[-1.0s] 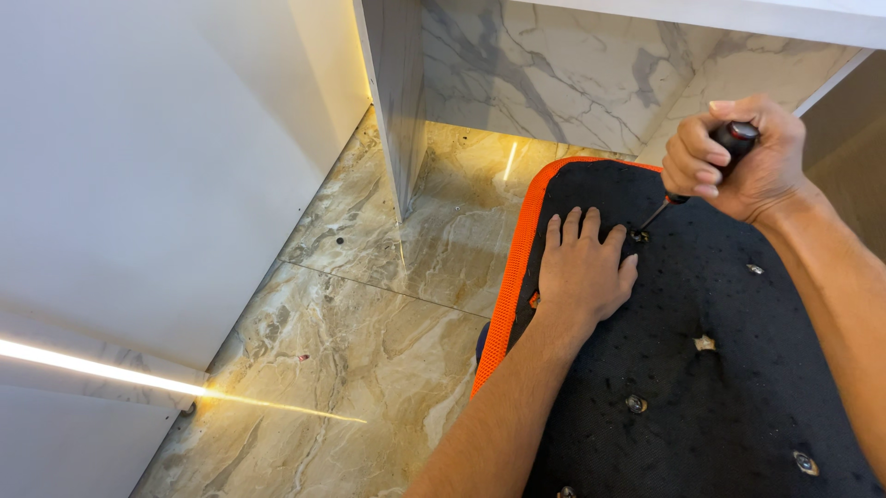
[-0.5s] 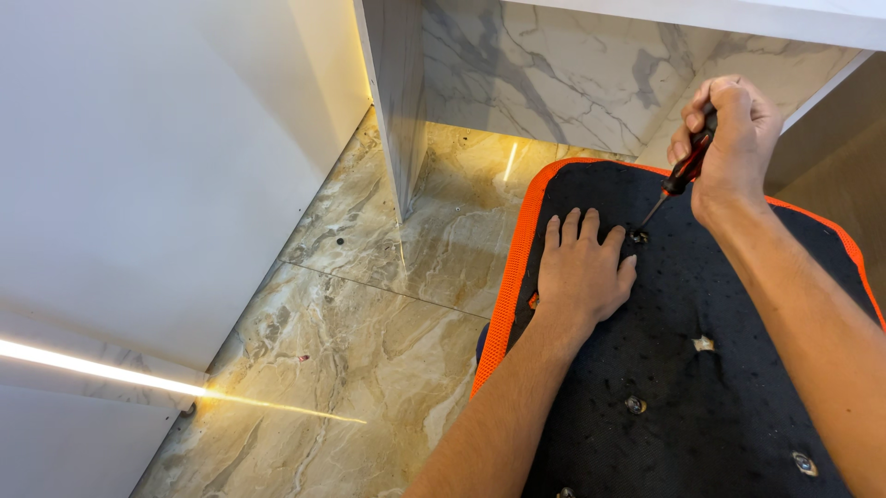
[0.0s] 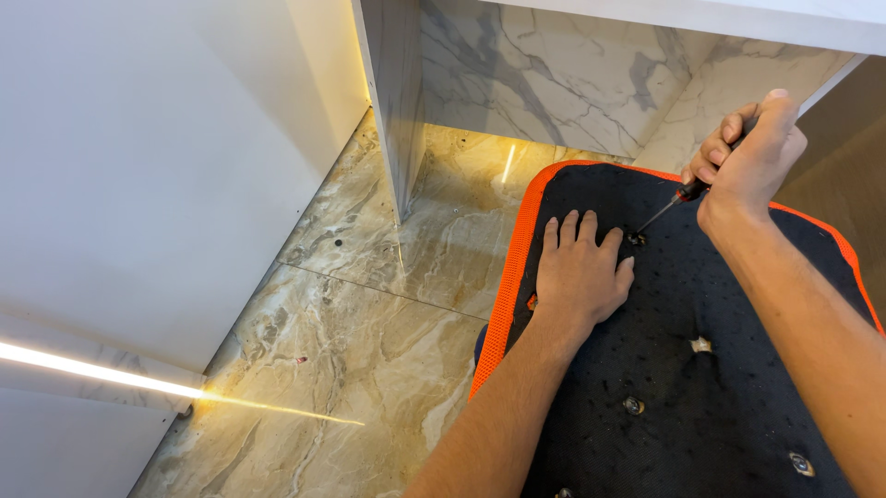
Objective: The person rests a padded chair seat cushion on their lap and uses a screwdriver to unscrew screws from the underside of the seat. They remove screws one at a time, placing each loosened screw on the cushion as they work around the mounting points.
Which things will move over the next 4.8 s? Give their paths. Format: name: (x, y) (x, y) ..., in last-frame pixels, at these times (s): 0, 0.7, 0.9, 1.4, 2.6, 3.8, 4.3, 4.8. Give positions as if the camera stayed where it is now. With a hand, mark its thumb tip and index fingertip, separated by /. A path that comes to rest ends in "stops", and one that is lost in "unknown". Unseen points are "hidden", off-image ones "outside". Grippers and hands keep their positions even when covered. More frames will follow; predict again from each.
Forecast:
black and red screwdriver: (703, 180) (703, 187) (691, 180) (671, 190) (810, 308) (882, 339) outside outside
orange and black seat cushion: (691, 347) (691, 347) (690, 347) (692, 347) (712, 377) (696, 361) (704, 360) (705, 359)
left hand: (629, 263)/(613, 228) (629, 262)/(614, 228) (628, 262)/(613, 228) (629, 263)/(614, 228) (688, 358)/(664, 288) (792, 446)/(777, 377) (824, 485)/(823, 457) (815, 487)/(833, 477)
right hand: (771, 91)/(742, 132) (767, 111)/(745, 147) (729, 118)/(706, 129) (692, 115)/(684, 164) (882, 274)/(821, 269) outside unknown

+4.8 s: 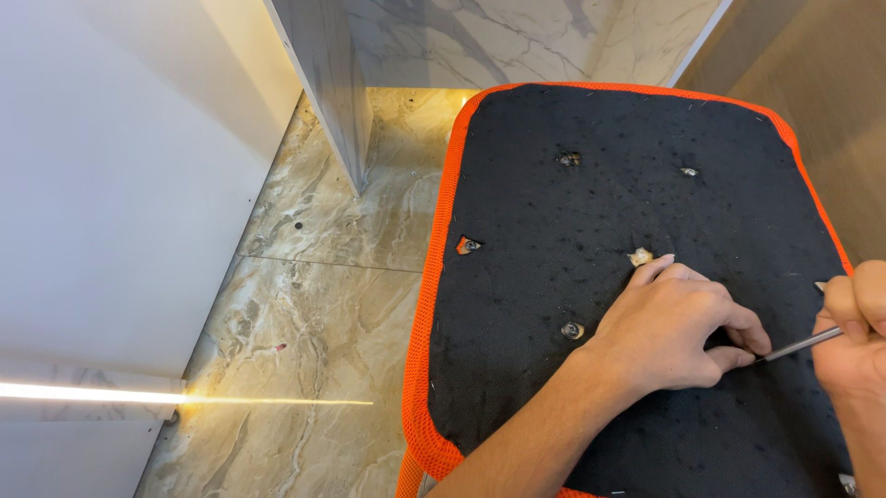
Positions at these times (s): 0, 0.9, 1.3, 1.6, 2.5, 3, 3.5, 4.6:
black and red screwdriver: (844, 329) (869, 318) (866, 244) outside outside outside outside outside
orange and black seat cushion: (637, 266) (638, 268) (639, 274) (643, 281) (641, 275) (639, 275) (634, 276) (636, 287)
left hand: (745, 367)/(760, 354) (759, 371)/(748, 346) (761, 370)/(749, 348) (767, 377)/(753, 349) (756, 361)/(748, 338) (750, 359)/(747, 343) (747, 354)/(742, 335) (705, 328)/(727, 296)

